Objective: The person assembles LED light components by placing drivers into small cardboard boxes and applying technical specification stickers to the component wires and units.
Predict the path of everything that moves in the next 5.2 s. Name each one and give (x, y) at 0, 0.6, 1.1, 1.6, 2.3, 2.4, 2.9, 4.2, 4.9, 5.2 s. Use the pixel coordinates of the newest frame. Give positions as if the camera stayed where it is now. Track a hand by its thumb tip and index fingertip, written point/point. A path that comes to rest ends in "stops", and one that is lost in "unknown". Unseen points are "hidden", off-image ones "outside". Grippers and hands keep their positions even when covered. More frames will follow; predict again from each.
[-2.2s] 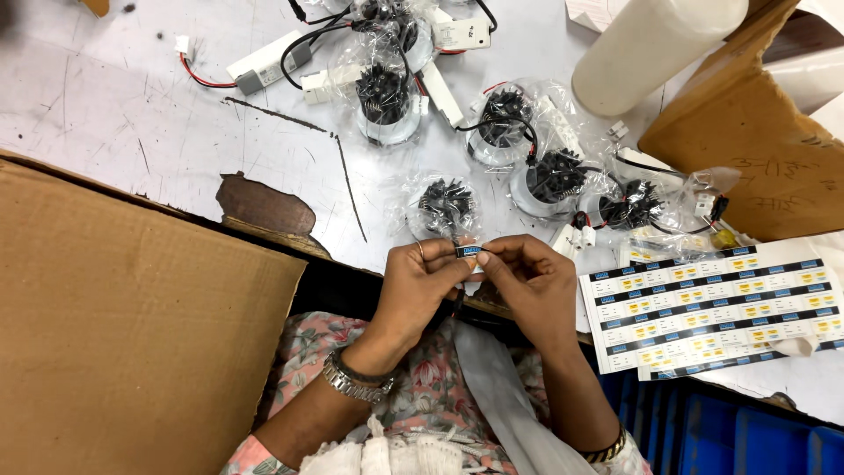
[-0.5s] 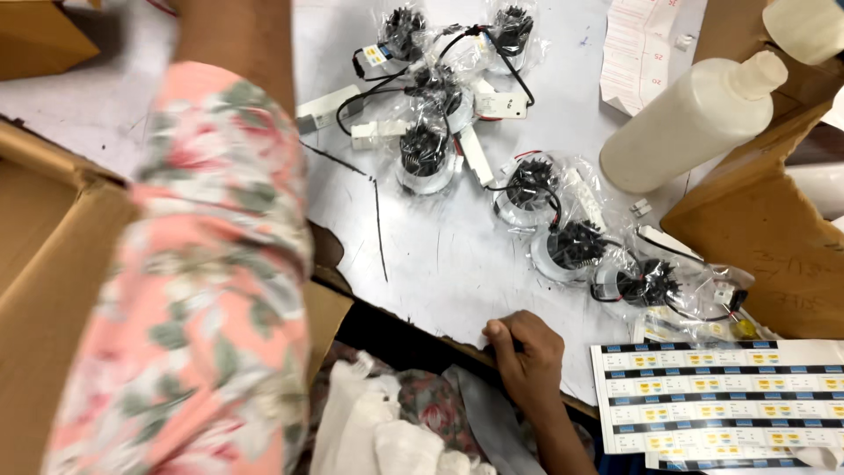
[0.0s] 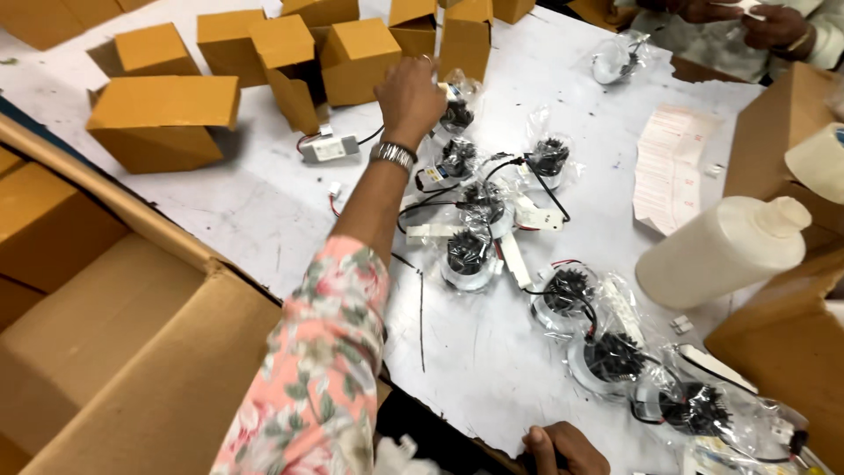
bagged LED downlight with wired driver: (456, 113) (415, 108) (415, 108) (415, 108) hidden hidden hidden hidden hidden hidden
bagged LED downlight with wired driver: (467, 259) (467, 276) (466, 331) (451, 343) (516, 360) (519, 360) (510, 338) stops
bagged LED downlight with wired driver: (484, 207) (484, 207) (484, 207) (442, 273) (477, 302) (481, 301) (450, 292) stops
left hand: (439, 88)/(434, 78) (461, 307)/(459, 309) (454, 386)/(429, 379) (450, 402)/(433, 380) (504, 424)/(504, 414) (508, 425)/(506, 415) (502, 434)/(498, 421) outside/(683, 465) outside outside
right hand: (534, 425)/(533, 439) (517, 425)/(514, 440) (548, 176)/(556, 165) (495, 267)/(492, 235) (555, 364)/(552, 335) (572, 368)/(567, 342) outside outside outside outside

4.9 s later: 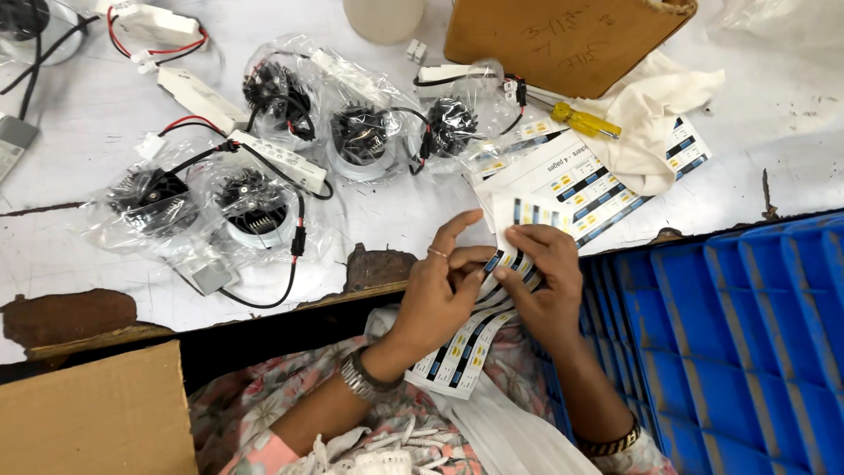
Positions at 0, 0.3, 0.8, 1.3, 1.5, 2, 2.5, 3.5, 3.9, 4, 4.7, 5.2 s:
bagged LED downlight with wired driver: (255, 208) (255, 208) (255, 208) (255, 208) (255, 208) (255, 208) (275, 241) (263, 251) (267, 244) (262, 244) (262, 243) (283, 240)
sheet of specification stickers: (491, 293) (478, 296) (466, 288) (474, 257) (470, 257) (462, 296) stops
black, blue and white sticker: hidden hidden hidden (741, 211) (632, 179) (506, 221) (391, 167) (269, 61) (264, 93) (264, 88) (375, 245) (373, 267)
left hand: (478, 277)/(471, 215) (471, 266)/(468, 217) (463, 239)/(467, 207) (447, 204)/(462, 191) (441, 207)/(455, 192) (293, 239)/(266, 219) (326, 291)/(325, 286) (316, 305)/(308, 286) (334, 272)/(345, 286) (331, 275)/(345, 275) (322, 289)/(313, 237) (352, 296)/(336, 247)
right hand: (497, 271)/(512, 237) (480, 271)/(480, 253) (464, 269)/(464, 267) (529, 276)/(666, 275) (508, 253)/(648, 226) (433, 262)/(510, 241) (368, 283)/(432, 197) (291, 196)/(327, 74) (301, 213)/(316, 99) (303, 214)/(319, 100) (384, 233)/(380, 228) (391, 251)/(385, 247)

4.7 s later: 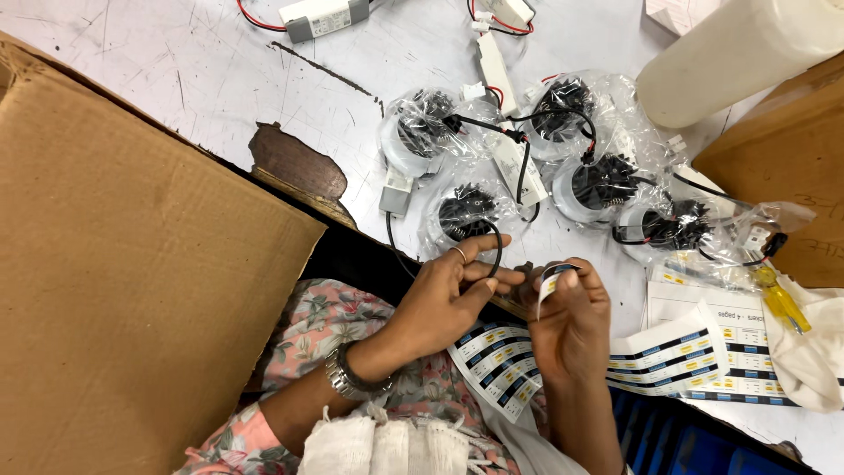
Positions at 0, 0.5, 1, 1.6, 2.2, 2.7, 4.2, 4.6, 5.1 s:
bagged LED downlight with wired driver: (466, 216) (481, 225) (490, 225) (482, 227) (480, 227) (491, 222) (489, 223) (488, 224) (482, 223)
black, blue and white sticker: (553, 280) (521, 292) (524, 284) (503, 280) (503, 283) (520, 288) stops
left hand: (489, 285)/(507, 239) (508, 307)/(515, 258) (509, 286)/(521, 260) (501, 281)/(514, 270) (499, 281)/(507, 269) (504, 285)/(503, 284) (527, 289)/(521, 297) (521, 291)/(517, 304) (515, 291)/(500, 307)
right hand: (571, 276)/(565, 269) (548, 291)/(541, 283) (545, 285)/(541, 277) (535, 286)/(532, 279) (535, 290)/(531, 285) (538, 291)/(534, 285) (541, 295)/(539, 286) (559, 292)/(544, 267) (536, 280)/(522, 267)

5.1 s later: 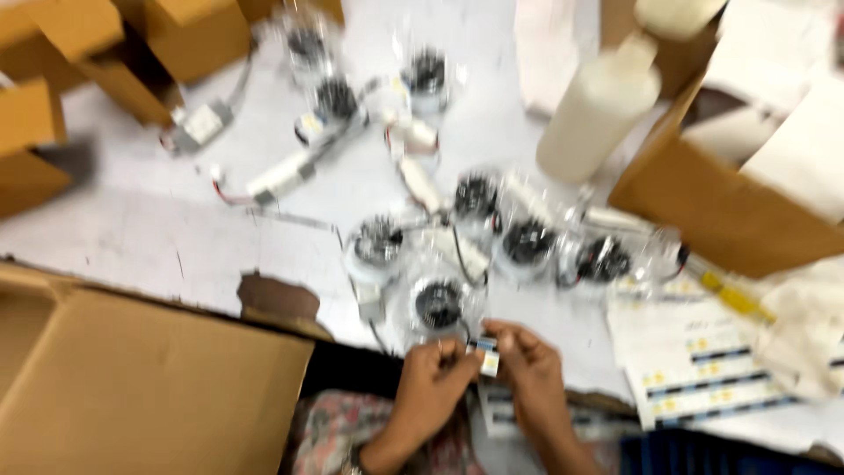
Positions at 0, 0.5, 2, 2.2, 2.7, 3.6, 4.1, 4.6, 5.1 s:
bagged LED downlight with wired driver: (438, 305) (424, 313) (210, 44) outside (336, 100) stops
sheet of specification stickers: (567, 420) (567, 420) (567, 420) (567, 420) (567, 420) (544, 437) outside outside outside
black, blue and white sticker: (487, 356) (468, 358) (165, 39) hidden hidden hidden hidden hidden hidden
left hand: (477, 356)/(471, 375) (456, 349)/(449, 374) (155, 52)/(145, 47) outside (362, 82)/(339, 48) (521, 414)/(519, 390) outside/(585, 434) outside outside
right hand: (498, 341)/(487, 332) (484, 347)/(479, 320) (488, 335)/(479, 321) (483, 339)/(477, 327) (508, 352)/(500, 337) (571, 464)/(573, 414) outside outside/(648, 446) outside/(650, 466)

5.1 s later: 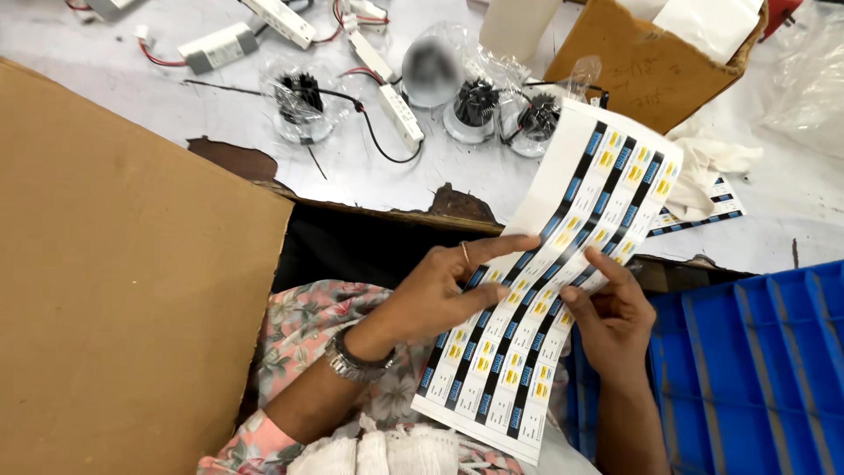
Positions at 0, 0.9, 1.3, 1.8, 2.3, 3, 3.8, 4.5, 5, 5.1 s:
bagged LED downlight with wired driver: (299, 103) (299, 103) (299, 103) (299, 103) (299, 103) (316, 95) (371, 148) (389, 154) stops
sheet of specification stickers: (547, 277) (546, 199) (534, 166) (519, 202) (515, 214) (423, 263) stops
black, blue and white sticker: hidden hidden hidden hidden hidden (403, 8) (456, 157) (402, 192) (402, 187) (400, 184)
left hand: (505, 292)/(529, 242) (531, 227)/(532, 177) (541, 232)/(542, 164) (499, 229)/(513, 205) (481, 223)/(497, 216) (445, 253)/(455, 246) (383, 166)/(398, 161) (410, 198)/(414, 176) stops
right hand: (566, 291)/(586, 254) (525, 245)/(530, 226) (523, 244)/(525, 227) (495, 249)/(496, 243) (538, 292)/(549, 296) (386, 127)/(436, 46) (429, 241)/(472, 174) (423, 171)/(427, 172) (420, 171)/(429, 171) (418, 167)/(427, 166)

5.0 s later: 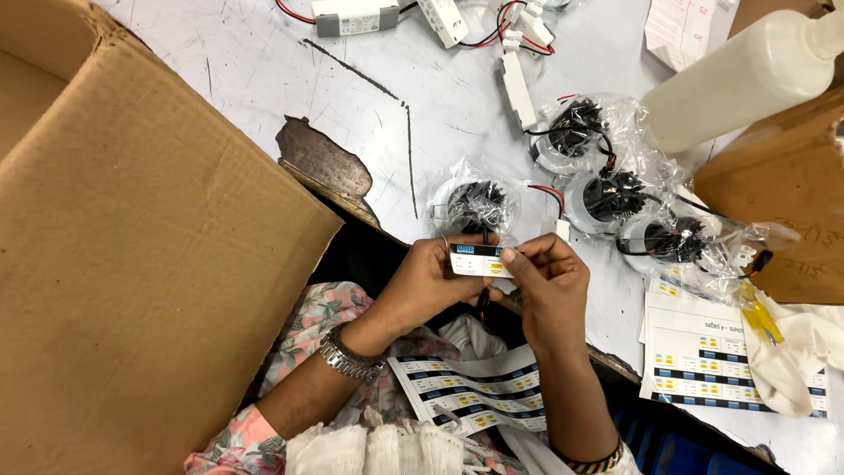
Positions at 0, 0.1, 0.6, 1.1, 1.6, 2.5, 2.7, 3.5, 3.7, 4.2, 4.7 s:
bagged LED downlight with wired driver: (476, 208) (477, 208) (474, 209) (475, 208) (482, 224) (478, 224) (476, 220) (485, 206) (489, 204) (507, 186) (507, 189)
black, blue and white sticker: (483, 260) (482, 257) (489, 260) (511, 242) (547, 91) (570, 92) (570, 125) (575, 202) (504, 247) (556, 242) (542, 245)
left hand: (488, 276)/(497, 246) (486, 276)/(497, 252) (485, 280)/(495, 249) (479, 281)/(494, 251) (471, 291)/(488, 265) (436, 203)/(446, 193) (430, 204)/(443, 193) (456, 232)/(457, 228) (456, 240)/(466, 228) (484, 233)/(495, 240) (498, 252)/(505, 224)
right hand: (511, 253)/(520, 256) (511, 248)/(521, 251) (515, 249)/(524, 250) (532, 247)/(545, 240) (487, 186)/(554, 126) (507, 193)/(569, 138) (505, 194)/(551, 156) (507, 278)/(574, 256) (533, 261)/(543, 255) (571, 245)/(574, 247) (556, 242)/(559, 240)

